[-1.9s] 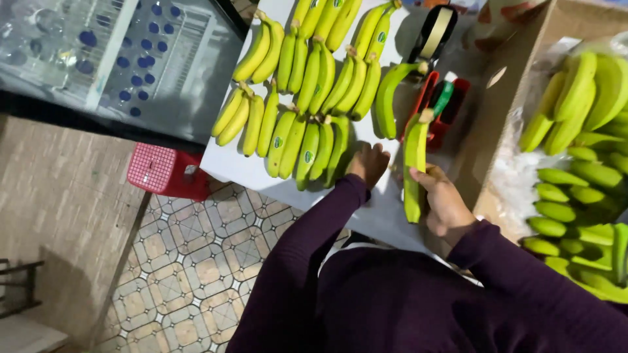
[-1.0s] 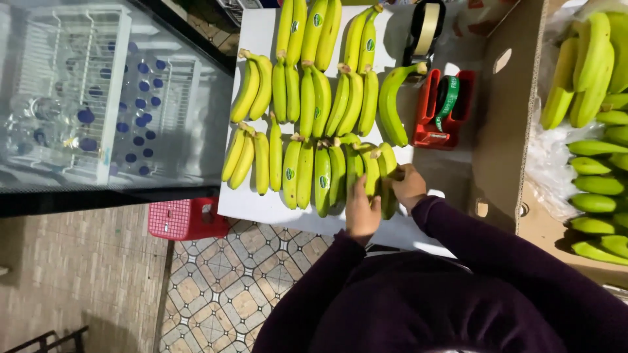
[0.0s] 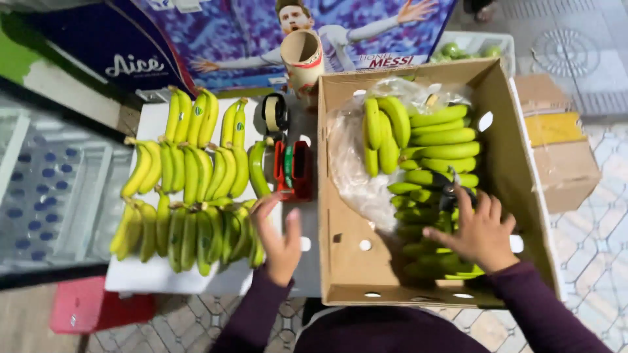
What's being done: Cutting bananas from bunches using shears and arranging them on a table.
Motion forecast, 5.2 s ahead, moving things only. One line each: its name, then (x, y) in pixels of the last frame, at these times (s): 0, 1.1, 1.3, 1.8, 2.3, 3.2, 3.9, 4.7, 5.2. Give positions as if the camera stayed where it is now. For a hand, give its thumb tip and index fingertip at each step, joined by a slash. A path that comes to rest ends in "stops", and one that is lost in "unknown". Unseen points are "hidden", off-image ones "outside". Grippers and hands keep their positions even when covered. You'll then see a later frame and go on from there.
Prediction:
green and black shears: (451, 191) (523, 195) (524, 188) (544, 179) (523, 185) (509, 233) (499, 242) (456, 228) (457, 231)
yellow-green banana bunch: (385, 132) (404, 150) (411, 202) (409, 219) (406, 230) (420, 231) (414, 214) (407, 212) (409, 212)
left hand: (291, 209)/(281, 196) (405, 169)/(387, 147) (431, 228)/(411, 195) (405, 241)/(398, 209) (414, 242)/(395, 212) (444, 255)/(418, 222) (426, 246)/(411, 205) (418, 237)/(412, 206) (418, 238)/(414, 208)
right hand: (422, 233)/(454, 187) (525, 246)/(517, 200) (523, 243)/(516, 192) (567, 235)/(514, 200) (556, 245)/(486, 201) (567, 276)/(500, 249) (554, 303)/(499, 256) (470, 293)/(481, 219) (471, 300)/(482, 225)

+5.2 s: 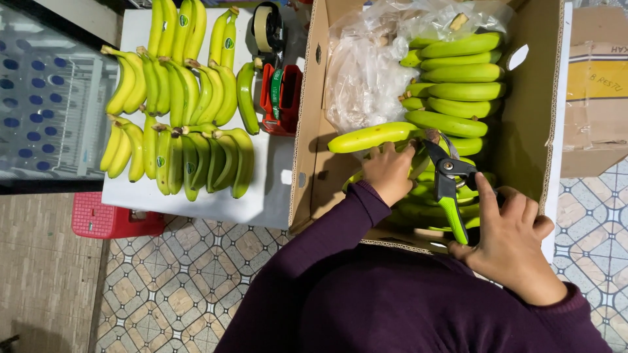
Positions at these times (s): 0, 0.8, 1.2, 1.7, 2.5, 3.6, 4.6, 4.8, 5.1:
green and black shears: (448, 178) (456, 179) (467, 178) (490, 189) (505, 219) (501, 199) (468, 190) (466, 188) (459, 182)
yellow-green banana bunch: (404, 155) (409, 158) (406, 159) (404, 162) (417, 171) (413, 178) (409, 176) stops
left hand: (408, 183)/(410, 151) (401, 177)/(414, 148) (408, 188)/(412, 149) (395, 197)/(417, 162) (404, 198)/(441, 195) (407, 212)/(422, 182) (428, 213)/(417, 178) stops
right hand: (447, 250)/(478, 175) (451, 243)/(489, 169) (492, 230)/(496, 171) (547, 246)/(517, 168) (551, 254)/(527, 173) (525, 237)/(527, 208) (473, 236)/(499, 178) (464, 234)/(491, 166) (461, 226)/(487, 165)

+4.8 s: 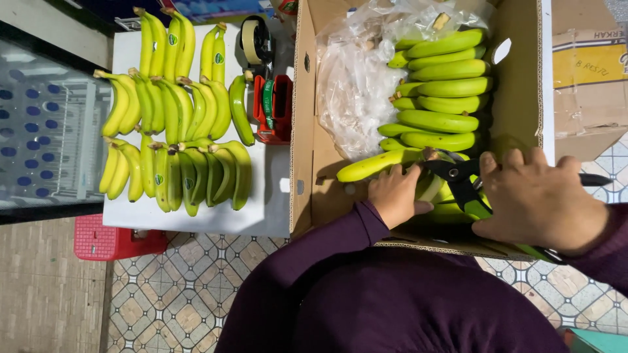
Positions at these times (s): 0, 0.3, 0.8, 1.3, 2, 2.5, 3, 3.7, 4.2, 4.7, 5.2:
green and black shears: (463, 180) (455, 176) (455, 157) (492, 169) (494, 193) (477, 197) (473, 196) (438, 202) (423, 199) (447, 161) (442, 168)
yellow-green banana bunch: (407, 172) (406, 172) (411, 176) (402, 177) (408, 184) (391, 188) (387, 189) (353, 190) (340, 192) (382, 174) (389, 177)
left hand: (433, 208)/(415, 171) (431, 210)/(416, 171) (426, 206)/(409, 178) (423, 192)/(395, 156) (423, 213)/(410, 161) (399, 222)/(395, 168) (393, 222)/(394, 169) (363, 237)/(372, 175) (352, 226)/(351, 173) (362, 216)/(369, 156) (401, 231)/(373, 167)
right hand: (466, 226)/(486, 157) (462, 218)/(482, 156) (466, 183)/(468, 150) (527, 202)/(458, 175) (519, 215)/(487, 218) (514, 212)/(473, 214) (509, 205)/(456, 202) (456, 219)/(443, 231) (435, 217)/(427, 219) (439, 196)/(461, 145) (405, 195)/(401, 142)

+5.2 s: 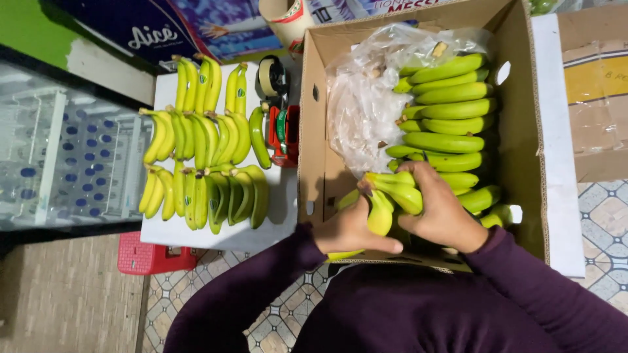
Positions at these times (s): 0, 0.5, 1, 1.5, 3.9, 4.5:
green and black shears: (459, 186) (475, 189) (492, 193) stops
yellow-green banana bunch: (383, 199) (411, 199) (462, 149) (387, 160) (441, 169) (441, 169)
yellow banana pair with sticker: hidden (361, 216) (330, 174) (322, 189) (166, 84) (169, 83)
left hand: (395, 251)/(373, 188) (353, 254)/(367, 212) (336, 180)/(349, 146) (296, 179)/(321, 169) (171, 58)/(147, 39) (265, 170)/(265, 156)
right hand: (403, 216)/(397, 165) (434, 216)/(404, 180) (480, 163)/(469, 124) (389, 153)/(391, 138) (305, 196)/(313, 159) (322, 166)/(329, 134)

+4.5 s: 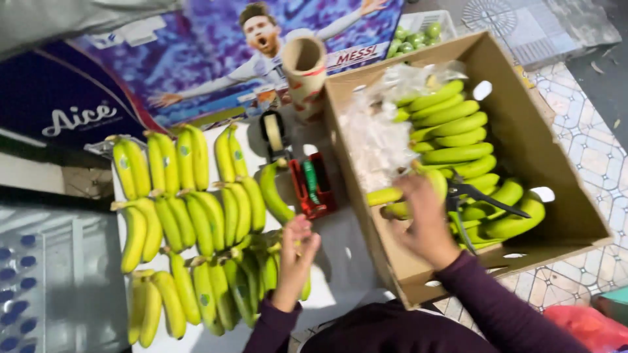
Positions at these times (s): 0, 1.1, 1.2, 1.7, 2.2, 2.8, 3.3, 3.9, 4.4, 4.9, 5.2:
green and black shears: (463, 201) (463, 201) (463, 201) (463, 201) (463, 201) (463, 201) (463, 201) (463, 201) (463, 201) (540, 186) outside
yellow-green banana bunch: (417, 191) (417, 191) (417, 191) (417, 191) (417, 191) (417, 191) (417, 191) (417, 191) (417, 191) (456, 181) (450, 182)
open cardboard banana box: (461, 167) (513, 138) (505, 142) (486, 152) stops
red tape dispenser: (312, 184) (312, 184) (312, 184) (312, 181) (363, 167) (373, 163) stops
black tape dispenser: (274, 134) (274, 134) (274, 134) (274, 134) (274, 134) (269, 142) (322, 132) (329, 137) stops
cardboard tube with red stickers: (305, 76) (305, 76) (305, 76) (305, 76) (305, 76) (320, 87) (358, 83) stops
left hand: (315, 236)/(304, 222) (452, 202)/(421, 180) (391, 187)/(364, 198) (327, 200)/(305, 204) (377, 188)/(360, 186) (273, 127)/(243, 137) (333, 129)/(314, 134) (358, 227)/(342, 215) (455, 214)/(451, 197) (519, 183)/(473, 174) (479, 194)/(471, 168)
right hand: (396, 212)/(397, 178) (585, 135)/(583, 136) unknown

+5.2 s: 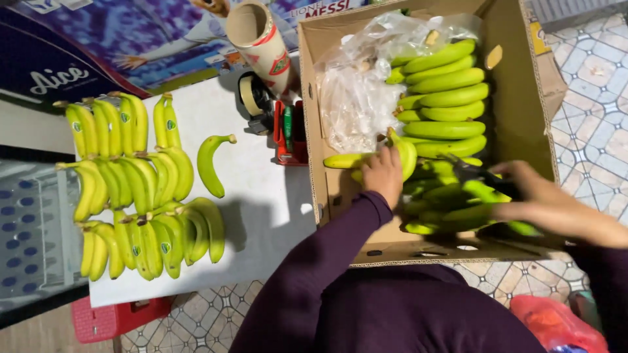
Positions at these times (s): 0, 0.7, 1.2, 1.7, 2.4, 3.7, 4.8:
green and black shears: (479, 184) (496, 162) (451, 161) (448, 155) (449, 169) (387, 218) hidden
yellow-green banana bunch: (391, 157) (371, 131) (349, 152) (354, 157) (367, 172) (297, 215) (194, 109)
left hand: (399, 174)/(390, 145) (376, 166)/(359, 111) (360, 188)/(337, 131) (364, 193)/(338, 139) (364, 211)/(348, 154) (272, 225)/(272, 192) (183, 312)/(183, 304)
right hand: (486, 215)/(490, 171) (574, 222)/(472, 187) (528, 197)/(426, 190) (537, 188)/(419, 185) (523, 219)/(440, 194) (306, 235)/(288, 214) (207, 135)/(199, 128)

